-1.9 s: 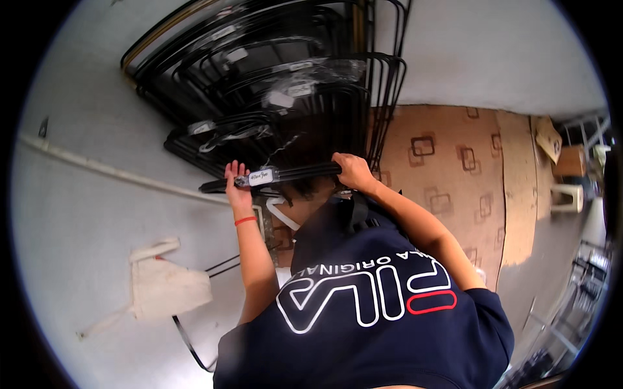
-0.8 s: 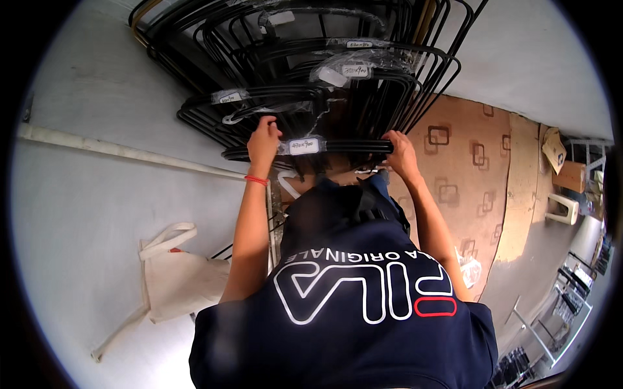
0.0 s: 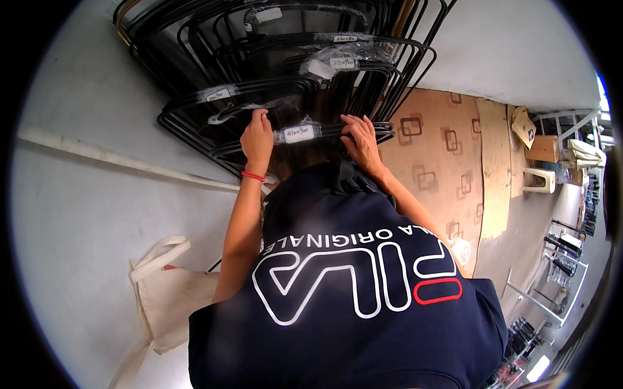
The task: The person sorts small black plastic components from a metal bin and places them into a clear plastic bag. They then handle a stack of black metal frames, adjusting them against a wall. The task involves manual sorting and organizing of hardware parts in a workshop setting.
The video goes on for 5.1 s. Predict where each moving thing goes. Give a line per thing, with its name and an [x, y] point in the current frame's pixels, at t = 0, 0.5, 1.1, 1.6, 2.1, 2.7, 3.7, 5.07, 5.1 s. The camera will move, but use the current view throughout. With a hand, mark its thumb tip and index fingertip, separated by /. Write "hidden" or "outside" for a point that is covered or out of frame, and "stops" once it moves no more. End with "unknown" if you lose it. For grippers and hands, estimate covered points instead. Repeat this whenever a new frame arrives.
bundle of black metal frames labeled 470x900: [311, 131] [307, 135] [314, 145] [313, 139] [310, 135] [308, 140] [309, 149] [306, 158] [298, 156]
left hand: [266, 116]/[266, 113] [271, 135]/[269, 130] [269, 128]/[266, 145] [264, 120]/[265, 135] [263, 124]/[258, 133] [262, 132]/[266, 132] [269, 156]/[261, 155] [272, 170]/[268, 155] [275, 169]/[270, 151]
right hand: [345, 139]/[346, 132] [352, 133]/[349, 127] [352, 145]/[350, 136] [351, 139]/[348, 130] [349, 136]/[347, 127] [351, 140]/[348, 132] [347, 153]/[353, 146] [338, 153]/[344, 142] [337, 149]/[345, 137]

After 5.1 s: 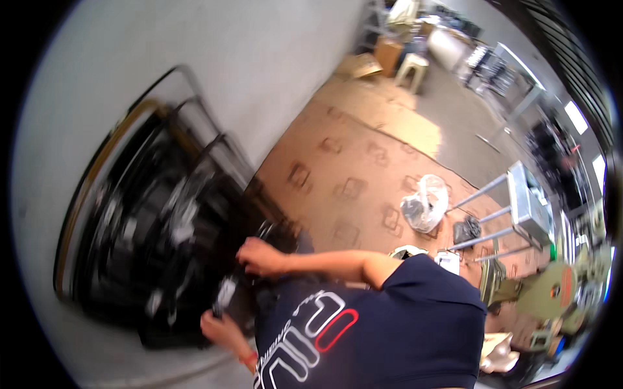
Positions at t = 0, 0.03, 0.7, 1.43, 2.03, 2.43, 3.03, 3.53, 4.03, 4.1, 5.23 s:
bundle of black metal frames labeled 470x900: [232, 285] [226, 289] [233, 285] [242, 285] [241, 281] [240, 291] [236, 297] [246, 308] [235, 305] [234, 306] [256, 317]
bundle of black metal frames with taped white label: [156, 297] [156, 297] [156, 297] [156, 297] [156, 297] [156, 297] [156, 297] [156, 297] [156, 297] [156, 297] [164, 322]
left hand: [224, 311]/[210, 305] [225, 308]/[208, 302] [222, 313]/[199, 323] [215, 337]/[203, 339] [210, 344]/[203, 342] [207, 353]/[199, 348] [206, 356]/[199, 351] [217, 362]/[208, 360] [222, 335]/[216, 327] [222, 336]/[216, 328] [240, 335]/[235, 334]
right hand: [245, 262]/[239, 252] [241, 260]/[236, 249] [246, 276]/[234, 266] [264, 255]/[249, 255] [281, 217]/[270, 213] [286, 219]/[275, 215] [275, 223]/[268, 220] [274, 238]/[267, 232] [270, 241]/[252, 236] [266, 245]/[249, 242] [194, 276]/[186, 274]

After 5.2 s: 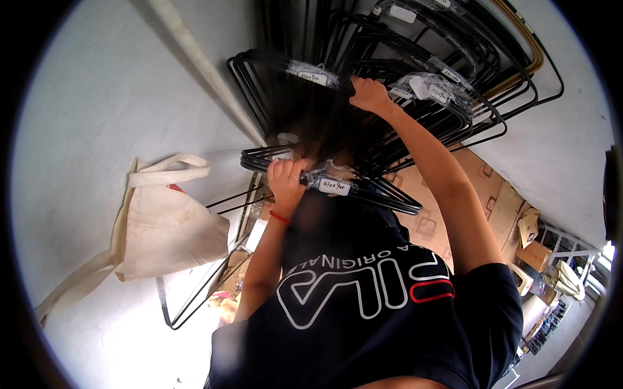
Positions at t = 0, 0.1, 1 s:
bundle of black metal frames with taped white label: [300, 72] [299, 77] [314, 135]
right hand: [356, 97]/[354, 84] [356, 103]/[356, 94] [372, 169]/[370, 157]

